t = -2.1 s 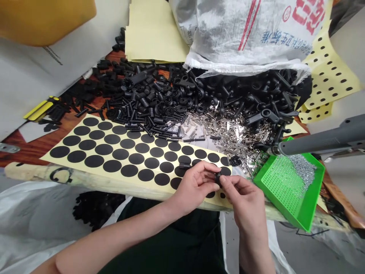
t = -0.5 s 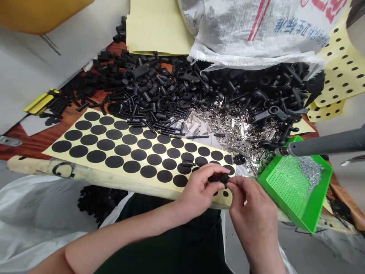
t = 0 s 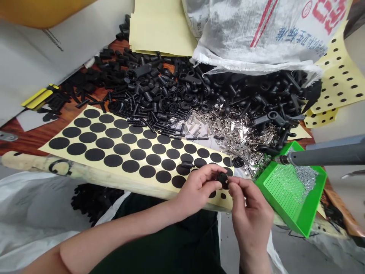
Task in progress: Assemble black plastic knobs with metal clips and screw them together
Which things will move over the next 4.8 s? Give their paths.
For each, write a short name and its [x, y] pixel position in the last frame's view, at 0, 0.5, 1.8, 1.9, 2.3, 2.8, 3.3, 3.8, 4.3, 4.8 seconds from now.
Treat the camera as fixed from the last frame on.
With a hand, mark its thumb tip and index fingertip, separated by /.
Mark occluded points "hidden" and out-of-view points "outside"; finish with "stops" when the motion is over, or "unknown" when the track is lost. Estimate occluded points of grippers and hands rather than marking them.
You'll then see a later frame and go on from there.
round black plastic knob base: [222, 180] [222, 179] [223, 183] [220, 181] [220, 179] [232, 183] [233, 177] [238, 173] [224, 181] [221, 183]
black cylinder with metal clip: [188, 165] [188, 165] [188, 165] [188, 165] [188, 165] [187, 169] [215, 173] [216, 173] [217, 180] [216, 180]
left hand: [221, 184]/[227, 174] [221, 185]/[227, 174] [227, 192]/[225, 179] [225, 191]/[224, 178] [224, 186]/[223, 175] [196, 171]/[201, 157] [212, 177]/[210, 170] [216, 180]/[216, 172] [217, 181]/[222, 183] [214, 177]/[218, 182]
right hand: [235, 184]/[230, 181] [228, 184]/[225, 182] [232, 184]/[227, 185] [231, 183]/[226, 184] [229, 183]/[226, 182] [237, 184]/[236, 182] [241, 181]/[238, 180] [244, 177]/[241, 176] [236, 180]/[233, 182] [224, 185]/[224, 184]

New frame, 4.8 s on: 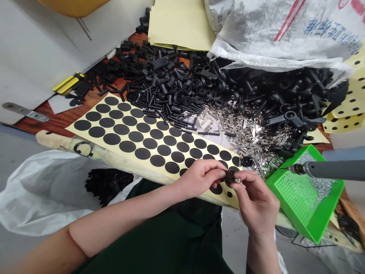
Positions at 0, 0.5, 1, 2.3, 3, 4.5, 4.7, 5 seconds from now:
round black plastic knob base: [231, 178] [229, 174] [232, 179] [232, 179] [232, 180] [249, 174] [263, 173] hidden
black cylinder with metal clip: [224, 176] [223, 174] [225, 177] [225, 177] [226, 179] [234, 171] [244, 170] hidden
left hand: [224, 172]/[228, 177] [224, 176]/[223, 174] [223, 179]/[224, 177] [224, 181]/[224, 178] [222, 181]/[224, 181] [255, 159]/[238, 172] [265, 156]/[247, 167] [250, 108]/[247, 101]
right hand: [234, 181]/[234, 179] [228, 179]/[231, 169] [236, 182]/[241, 165] [230, 188]/[237, 166] [229, 187]/[230, 180] [255, 176]/[255, 172] unknown

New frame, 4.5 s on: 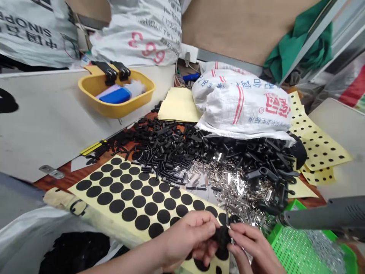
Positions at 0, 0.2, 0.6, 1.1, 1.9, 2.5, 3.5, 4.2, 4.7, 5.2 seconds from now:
round black plastic knob base: [224, 238] [237, 237] hidden hidden [232, 249] [224, 242] [226, 251] [224, 256] [231, 271] [233, 271]
black cylinder with metal clip: [217, 235] [228, 234] hidden hidden [222, 244] [217, 241] [219, 247] hidden hidden hidden
black plastic lever handle: hidden hidden hidden [224, 185] [216, 263] [216, 266] [214, 265] [212, 259] [220, 266] [224, 271]
left hand: [223, 221]/[218, 236] [233, 217]/[226, 230] [230, 165]/[227, 159] [218, 175]/[220, 176] [220, 246]/[226, 231] [220, 255]/[227, 228] [221, 262]/[228, 235] [230, 272]/[232, 239] outside/[233, 242] outside/[241, 242]

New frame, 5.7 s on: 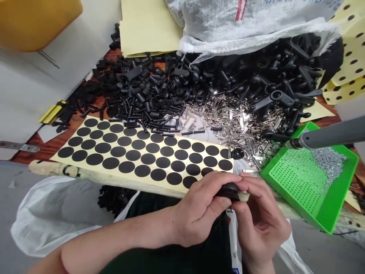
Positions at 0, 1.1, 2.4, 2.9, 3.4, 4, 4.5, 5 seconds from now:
round black plastic knob base: [233, 192] [233, 182] [239, 182] [236, 180] [237, 181] [236, 181] [233, 175] [232, 172]
black plastic lever handle: [224, 193] [222, 195] [227, 186] [227, 183] [226, 189] [226, 187] [222, 181] [221, 183]
gray electric screwdriver: [331, 135] [331, 135] [331, 135] [331, 135] [331, 135] outside outside outside
left hand: [229, 199]/[244, 182] [238, 175]/[241, 166] [239, 185]/[241, 168] [236, 187]/[244, 175] [242, 193]/[240, 175] [236, 191]/[237, 176] [234, 184]/[234, 171] [235, 177]/[231, 169]
right hand: [234, 199]/[238, 186] [238, 178]/[232, 177] [245, 175]/[236, 173] [242, 176]/[235, 176] [241, 174]/[239, 182] outside outside outside

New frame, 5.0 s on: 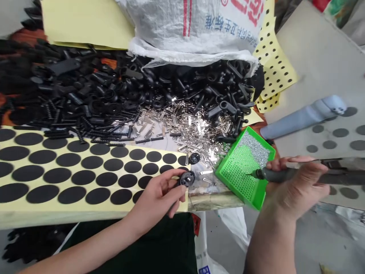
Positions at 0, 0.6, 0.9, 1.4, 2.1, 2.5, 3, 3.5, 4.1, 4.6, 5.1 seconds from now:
gray electric screwdriver: [311, 176] [311, 173] [310, 174] [310, 172] [312, 175] [311, 174] hidden hidden [239, 194] [233, 191] [231, 192]
right hand: [323, 162]/[293, 166] [306, 159]/[287, 165] [302, 160]/[285, 167] [299, 162]/[283, 165] [300, 165]/[283, 167] [296, 166]/[280, 167] unknown

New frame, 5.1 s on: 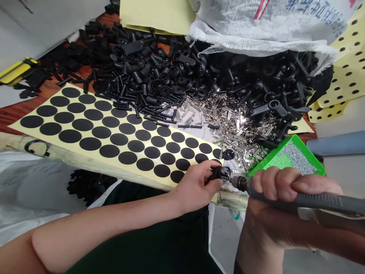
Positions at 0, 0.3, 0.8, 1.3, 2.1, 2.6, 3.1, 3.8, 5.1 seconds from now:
black plastic lever handle: [213, 177] [212, 177] [210, 178] [213, 176] [210, 187] [211, 183] [212, 176] stops
gray electric screwdriver: [305, 198] [301, 195] [296, 185] outside outside outside [337, 196] [320, 188] [303, 172]
left hand: [223, 181]/[225, 171] [223, 181]/[224, 171] [222, 180]/[222, 167] [226, 177]/[223, 169] [226, 170]/[221, 167] [227, 172]/[223, 167] [228, 176]/[225, 169] [226, 177]/[226, 169] [224, 178]/[227, 174]

